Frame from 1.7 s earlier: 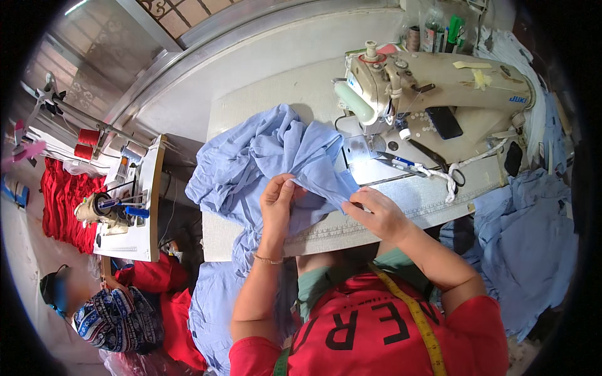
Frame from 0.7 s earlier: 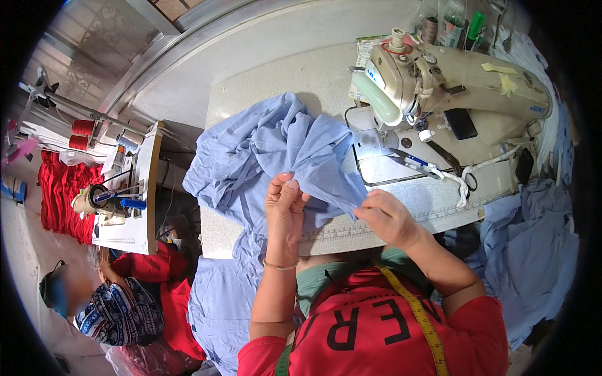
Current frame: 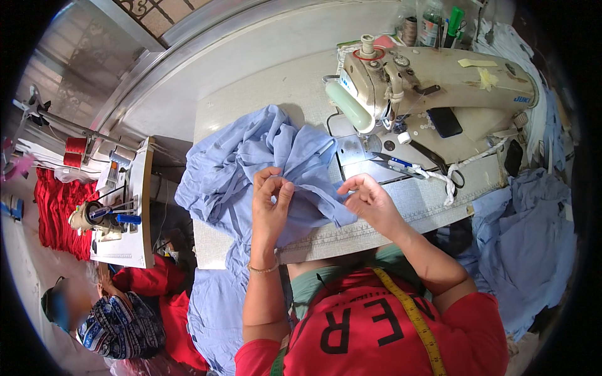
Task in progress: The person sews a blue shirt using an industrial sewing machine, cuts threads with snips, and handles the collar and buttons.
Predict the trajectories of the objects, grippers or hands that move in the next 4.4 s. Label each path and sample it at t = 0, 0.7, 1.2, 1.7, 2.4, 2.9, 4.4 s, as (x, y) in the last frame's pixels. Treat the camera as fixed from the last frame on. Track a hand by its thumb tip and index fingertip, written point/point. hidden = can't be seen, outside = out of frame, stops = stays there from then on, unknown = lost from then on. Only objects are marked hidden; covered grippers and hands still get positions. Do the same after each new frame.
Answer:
light blue shirt: (256, 171) (255, 173) (255, 174) (254, 173) (232, 178) (266, 166) (263, 155)
left hand: (290, 184)/(288, 185) (294, 177)/(290, 177) (297, 177)/(294, 177) (304, 188)/(297, 183) (274, 118)/(272, 115) (354, 147)/(350, 143) (352, 129)/(350, 120)
right hand: (347, 201)/(345, 191) (345, 213)/(337, 188) (345, 213)/(337, 189) (347, 213)/(337, 189) (291, 176)/(288, 170) (372, 193)/(376, 185) (373, 177)/(373, 167)

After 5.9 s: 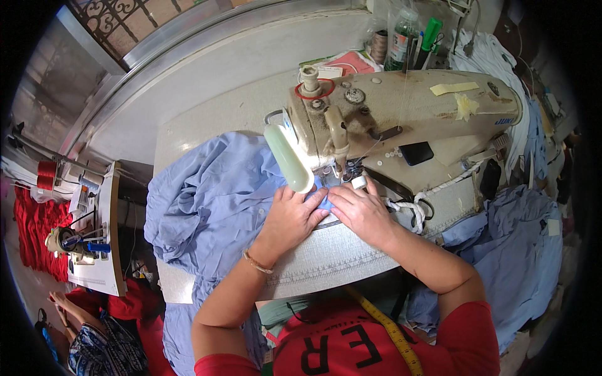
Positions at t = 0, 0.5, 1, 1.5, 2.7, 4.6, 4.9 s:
right hand: (335, 210)/(334, 199) (340, 213)/(336, 204) (342, 213)/(339, 206) (340, 213)/(339, 207) (444, 174)/(446, 157) (344, 203)/(332, 194) (344, 202)/(332, 192)

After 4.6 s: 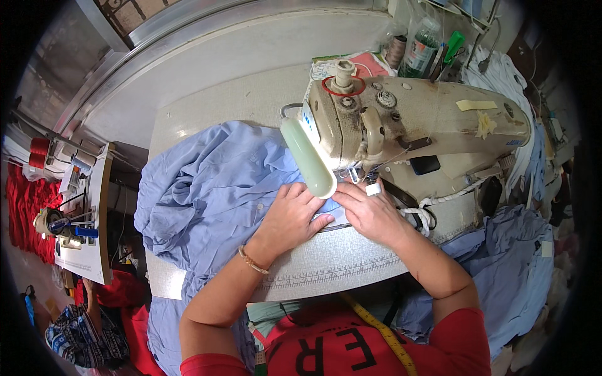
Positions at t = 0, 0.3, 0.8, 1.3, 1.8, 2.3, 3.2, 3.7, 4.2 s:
right hand: (348, 207)/(336, 196) (347, 206)/(336, 194) (349, 207)/(338, 197) (347, 207)/(338, 196) (346, 206)/(336, 194) (346, 205)/(336, 194) (392, 197)/(391, 181) (476, 179)/(483, 165) (524, 102)/(523, 98)

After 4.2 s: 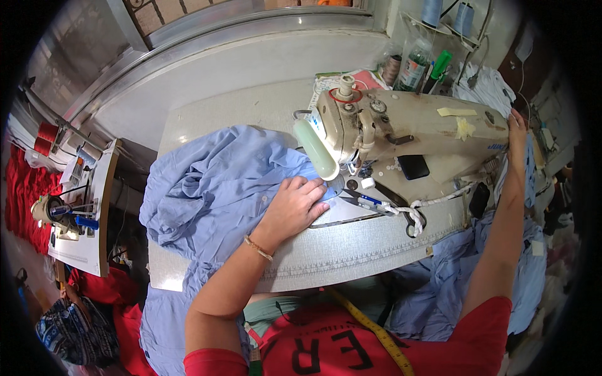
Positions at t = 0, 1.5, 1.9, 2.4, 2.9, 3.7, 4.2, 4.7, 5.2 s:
light blue shirt: (220, 188) (215, 209) (214, 213) (212, 213) (214, 212) stops
left hand: (327, 208)/(324, 191) (304, 271)/(295, 234) (296, 241)/(294, 227) (297, 202)/(298, 198) (300, 227)/(298, 219) (307, 250)/(302, 240) (313, 245)/(307, 238) (299, 250)/(298, 242) (289, 241)/(286, 236)
right hand: (511, 113)/(512, 109) (511, 149)/(513, 144) (385, 213)/(377, 198) (380, 210)/(370, 196) (342, 226)/(334, 211) (320, 228)/(318, 222) (321, 228)/(323, 223) (341, 216)/(340, 219) (319, 242)/(319, 235)

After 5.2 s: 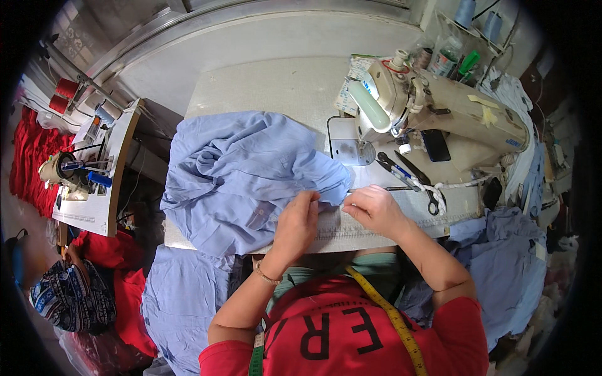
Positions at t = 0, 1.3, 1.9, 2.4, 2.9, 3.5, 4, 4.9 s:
left hand: (318, 205)/(316, 200) (326, 238)/(326, 230) (329, 218)/(327, 213) (327, 220)/(325, 217) (327, 218)/(324, 215) (328, 221)/(324, 217) (320, 217)/(319, 216) (323, 226)/(323, 220)
right hand: (348, 209)/(348, 203) (337, 202)/(330, 183) (337, 214)/(331, 184) (337, 213)/(334, 182) (335, 215)/(337, 179) stops

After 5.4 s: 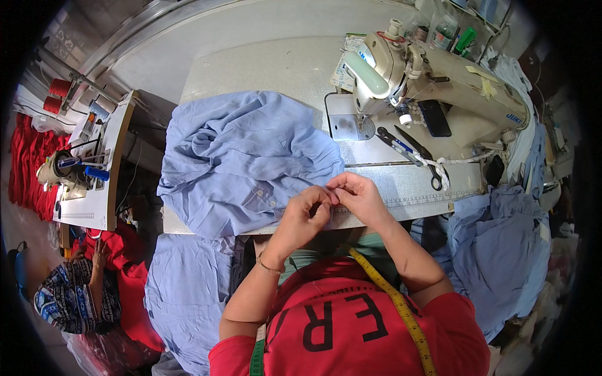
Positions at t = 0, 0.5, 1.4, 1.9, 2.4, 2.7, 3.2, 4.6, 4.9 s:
left hand: (325, 207)/(329, 206) (318, 222)/(322, 222) (327, 200)/(321, 188) (315, 187)/(322, 190) (317, 189)/(323, 192) (319, 190)/(322, 191) (329, 189)/(334, 180) (332, 177)/(334, 167) (320, 172)/(318, 174)
right hand: (333, 192)/(327, 186) (332, 193)/(327, 190) (335, 181)/(329, 173) (331, 191)/(329, 182) (329, 192)/(329, 186) (335, 198)/(337, 195) (345, 193)/(343, 186) (342, 178)/(343, 161) (331, 189)/(329, 168)

